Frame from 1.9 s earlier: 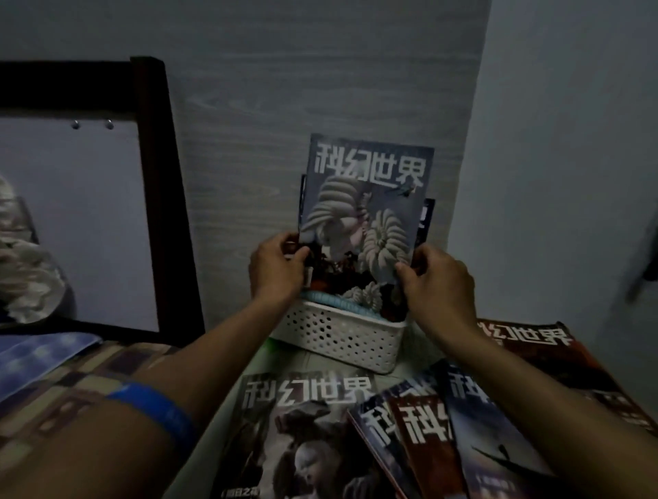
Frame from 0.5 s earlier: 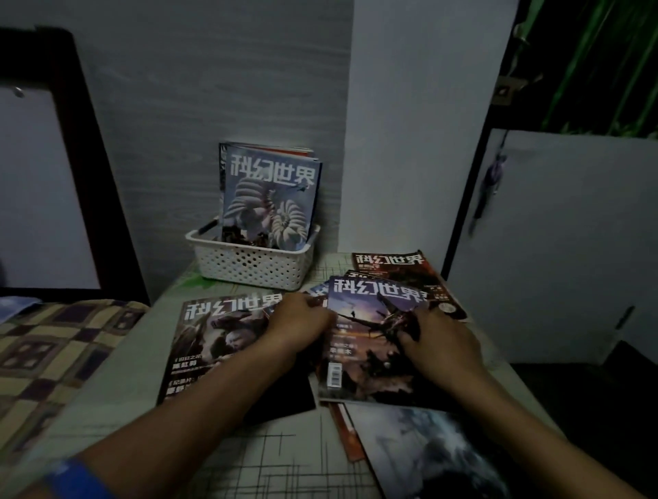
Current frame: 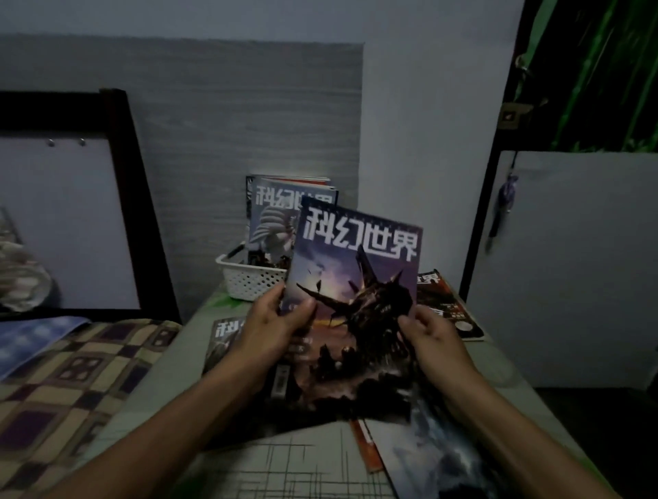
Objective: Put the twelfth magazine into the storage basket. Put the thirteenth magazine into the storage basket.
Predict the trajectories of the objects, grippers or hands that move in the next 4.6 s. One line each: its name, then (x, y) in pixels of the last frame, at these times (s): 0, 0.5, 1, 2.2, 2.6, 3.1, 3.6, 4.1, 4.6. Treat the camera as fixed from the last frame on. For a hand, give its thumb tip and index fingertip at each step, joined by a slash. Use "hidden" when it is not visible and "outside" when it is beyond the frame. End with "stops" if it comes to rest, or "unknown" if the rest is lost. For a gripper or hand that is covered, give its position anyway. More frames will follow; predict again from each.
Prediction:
purple magazine with spiked statue cover: (352, 309) (259, 301) (274, 185) (285, 232) (285, 232) (293, 235) (289, 227) (282, 232) (280, 231)
left hand: (312, 298)/(312, 294) (199, 334)/(209, 326) (222, 206)/(221, 199) (268, 280)/(257, 258) (256, 306)/(249, 275) (274, 223)/(239, 208) (270, 226)/(256, 207) (272, 230)/(265, 222) (268, 237)/(238, 218)
right hand: (398, 320)/(387, 312) (312, 317)/(308, 310) (309, 207)/(310, 212) (298, 264)/(305, 265) (300, 291)/(311, 252) (300, 224)/(306, 221) (299, 221)/(306, 212) (290, 235)/(311, 207) (290, 247)/(325, 225)

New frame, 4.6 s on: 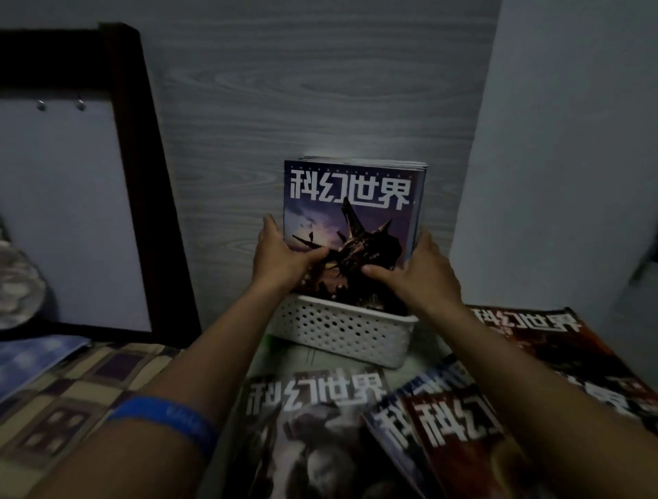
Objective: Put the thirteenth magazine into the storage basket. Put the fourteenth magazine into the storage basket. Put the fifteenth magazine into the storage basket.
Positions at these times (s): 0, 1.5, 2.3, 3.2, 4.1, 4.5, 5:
purple magazine with spiked statue cover: (350, 245) (371, 257) hidden hidden hidden hidden hidden
pale grey magazine with spaceship tower cover: hidden hidden (353, 244) (443, 260) stops
orange magazine with golden dragon cover: (488, 463) (488, 463) (488, 463) outside (344, 443) (350, 260) (362, 201)
left hand: (328, 251)/(283, 219) outside (291, 243)/(286, 233) outside (201, 480)/(189, 414) (245, 344)/(225, 299) (304, 249)/(294, 233)
right hand: (362, 269)/(412, 236) outside (395, 261)/(397, 255) outside outside/(471, 463) (438, 320)/(433, 295) (425, 232)/(423, 220)

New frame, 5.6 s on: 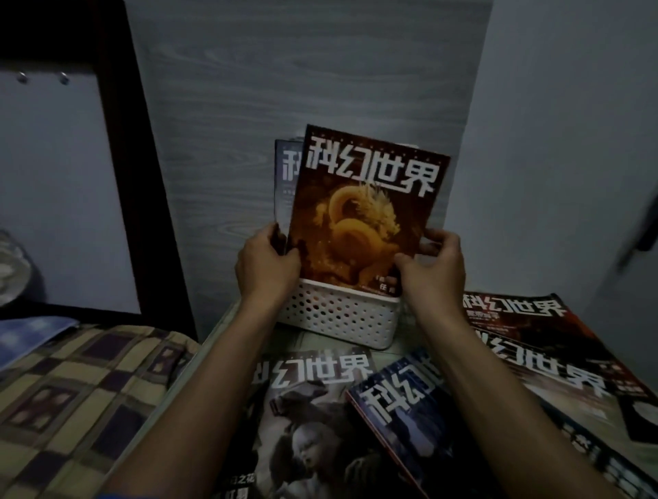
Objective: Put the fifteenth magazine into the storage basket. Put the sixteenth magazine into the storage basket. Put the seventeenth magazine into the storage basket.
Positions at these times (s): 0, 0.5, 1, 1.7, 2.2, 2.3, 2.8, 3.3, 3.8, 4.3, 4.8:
dark blue magazine with sci-fi battle cover: (432, 437) (498, 481) outside (336, 358) (342, 164) (342, 195) (342, 226) (348, 228) (348, 228) (348, 228) hidden
grey magazine with pale humanoid cover: (314, 442) (314, 442) (314, 442) (314, 442) (314, 442) (314, 442) (314, 442) (327, 450) (344, 430) (306, 338) (345, 176)
left hand: (297, 247)/(293, 228) (363, 373)/(340, 396) outside/(356, 482) (211, 373)/(217, 374) (263, 186)/(269, 184) (268, 214)/(273, 214) (264, 244)/(267, 238) (256, 459)/(247, 451) outside/(301, 482) (192, 395)/(196, 338) (266, 187)/(256, 158)
right hand: (398, 253)/(422, 227) (479, 367)/(495, 354) outside/(544, 471) (454, 402)/(467, 419) (413, 181)/(413, 177) (402, 215)/(402, 211) (397, 268)/(406, 276) outside/(335, 486) outside/(454, 408) (422, 412)/(404, 379) (431, 178)/(428, 179)

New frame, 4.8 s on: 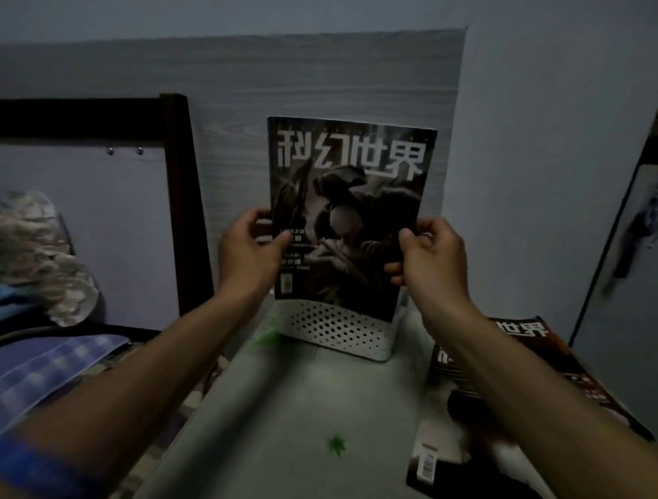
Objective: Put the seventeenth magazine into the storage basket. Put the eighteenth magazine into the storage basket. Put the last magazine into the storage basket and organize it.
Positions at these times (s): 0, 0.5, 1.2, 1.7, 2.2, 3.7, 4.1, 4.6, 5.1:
grey magazine with pale humanoid cover: (347, 221) (341, 233) (350, 261) (358, 262) (358, 262) hidden hidden hidden hidden
beige magazine with dark sphere cover: (478, 437) (478, 437) (478, 437) (500, 441) (514, 464) (346, 261) (353, 268) stops
red magazine with dark figure cover: (550, 355) (550, 355) (550, 355) (550, 355) (550, 355) (550, 355) (537, 370) (551, 412) (424, 461)
left hand: (288, 232)/(282, 212) (293, 246)/(287, 235) (348, 347)/(344, 332) (464, 464)/(422, 450) (412, 466)/(428, 416) (299, 273)/(289, 276) (330, 365)/(319, 328) (350, 434)/(355, 397) outside/(408, 491)
right hand: (405, 225)/(402, 225) (394, 237)/(392, 235) (381, 309)/(387, 298) (551, 460)/(575, 432) (557, 477)/(565, 456) (385, 291)/(399, 286) (435, 368)/(460, 341) (497, 432)/(481, 418) outside/(470, 430)

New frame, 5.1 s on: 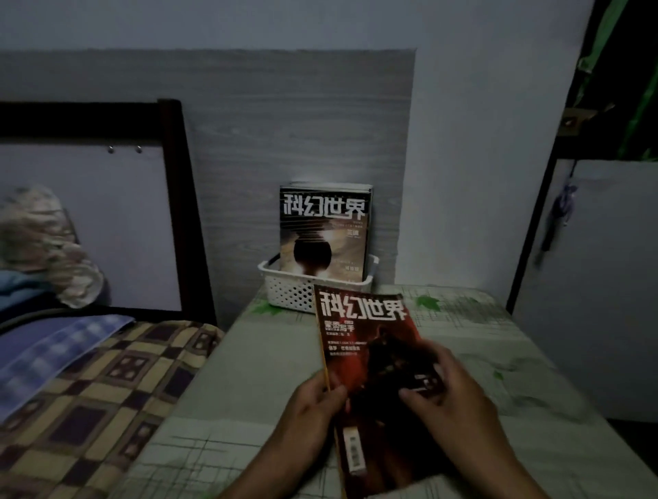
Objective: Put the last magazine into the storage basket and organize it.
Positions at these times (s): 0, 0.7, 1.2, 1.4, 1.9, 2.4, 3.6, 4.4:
red magazine with dark figure cover: (382, 381) (330, 187) (335, 241) (326, 245) (336, 243) stops
white perforated plastic basket: (298, 292) (298, 292) (298, 292) (314, 289) (325, 288) stops
left hand: (350, 392)/(366, 386) (286, 198)/(283, 184) (296, 233)/(288, 220) (292, 257)/(275, 250) (317, 264)/(297, 243) (307, 254)/(302, 225) (296, 183)/(309, 183) (326, 181)/(314, 190)
right hand: (394, 397)/(408, 347) (353, 203)/(353, 187) (346, 247)/(376, 221) (352, 280)/(370, 262) (360, 263)/(380, 231) (340, 241)/(358, 216) (355, 195)/(362, 191) (339, 178)/(341, 185)

